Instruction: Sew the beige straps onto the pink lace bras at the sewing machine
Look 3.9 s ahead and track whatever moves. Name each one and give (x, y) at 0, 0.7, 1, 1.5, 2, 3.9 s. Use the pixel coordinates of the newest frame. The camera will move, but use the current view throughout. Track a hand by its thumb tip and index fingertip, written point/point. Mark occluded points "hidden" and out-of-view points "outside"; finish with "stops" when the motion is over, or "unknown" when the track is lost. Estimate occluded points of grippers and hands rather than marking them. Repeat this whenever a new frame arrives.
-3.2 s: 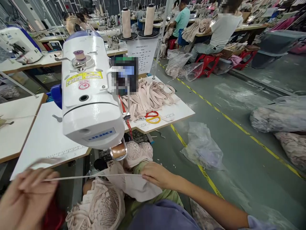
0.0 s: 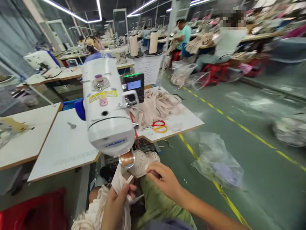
pink lace bra with straps: (125, 179) (126, 183) (127, 183) (125, 179) (129, 178) (114, 170)
right hand: (146, 176)/(145, 179) (138, 185)/(136, 187) (142, 188)/(139, 190) (141, 182)/(138, 183) (144, 184)/(141, 179) (130, 158)/(128, 157)

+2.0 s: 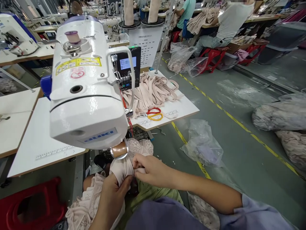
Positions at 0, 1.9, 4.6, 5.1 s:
pink lace bra with straps: (122, 169) (105, 162) (133, 149) (117, 156)
left hand: (132, 175)/(131, 180) (117, 167)/(122, 154) (124, 161)/(119, 144) (126, 163)/(108, 150)
right hand: (138, 173)/(135, 169) (123, 148)/(120, 148) unknown

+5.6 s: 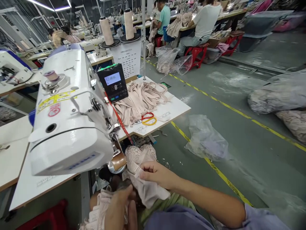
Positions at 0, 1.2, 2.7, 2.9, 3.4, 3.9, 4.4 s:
pink lace bra with straps: (143, 179) (130, 179) (126, 190) (124, 191) (123, 193) (125, 190) (125, 188)
red and yellow scissors: (147, 119) (147, 119) (146, 187) (146, 189) (138, 190) (144, 188) (144, 185)
left hand: (132, 201)/(134, 185) (125, 181)/(130, 191) (116, 187)/(121, 194) (113, 187)/(117, 197) (114, 186)/(118, 193) (118, 184)/(121, 197) (116, 184)/(119, 196)
right hand: (139, 175)/(139, 179) (128, 182)/(128, 184) (151, 193)/(144, 184) (153, 198)/(144, 185) (141, 195)/(134, 184) (148, 196)/(143, 187) (148, 189)/(142, 182)

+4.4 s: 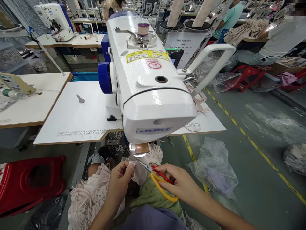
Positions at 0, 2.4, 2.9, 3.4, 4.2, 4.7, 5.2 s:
pink lace bra with straps: (140, 170) (119, 162) (120, 166) (167, 149) (151, 148) (149, 147) (178, 169)
red and yellow scissors: (158, 177) (179, 119) stops
left hand: (133, 163)/(131, 174) (137, 162)/(138, 144) (139, 163)/(138, 144) (138, 163)/(138, 144) (138, 162)/(139, 145) (142, 161)/(131, 143) (161, 200)/(152, 172)

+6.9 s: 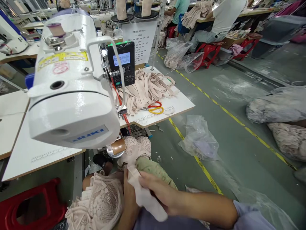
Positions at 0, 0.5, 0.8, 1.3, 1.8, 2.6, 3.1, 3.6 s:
pink lace bra with straps: (142, 149) (148, 142) (136, 153) (131, 152) (134, 150) stops
stack of pink lace bras: (98, 203) (98, 203) (98, 203) (92, 224) outside outside (89, 218) (88, 214)

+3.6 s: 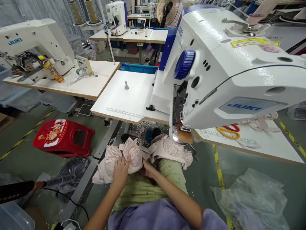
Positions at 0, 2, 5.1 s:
stack of pink lace bras: (120, 161) (159, 133) (159, 133)
pink lace bra: hidden (204, 167) (200, 153)
left hand: (123, 169)/(130, 155) (194, 153)/(191, 150) (182, 139)/(182, 133)
right hand: (142, 155)/(138, 163) (242, 119)/(232, 128) (199, 117)/(200, 119)

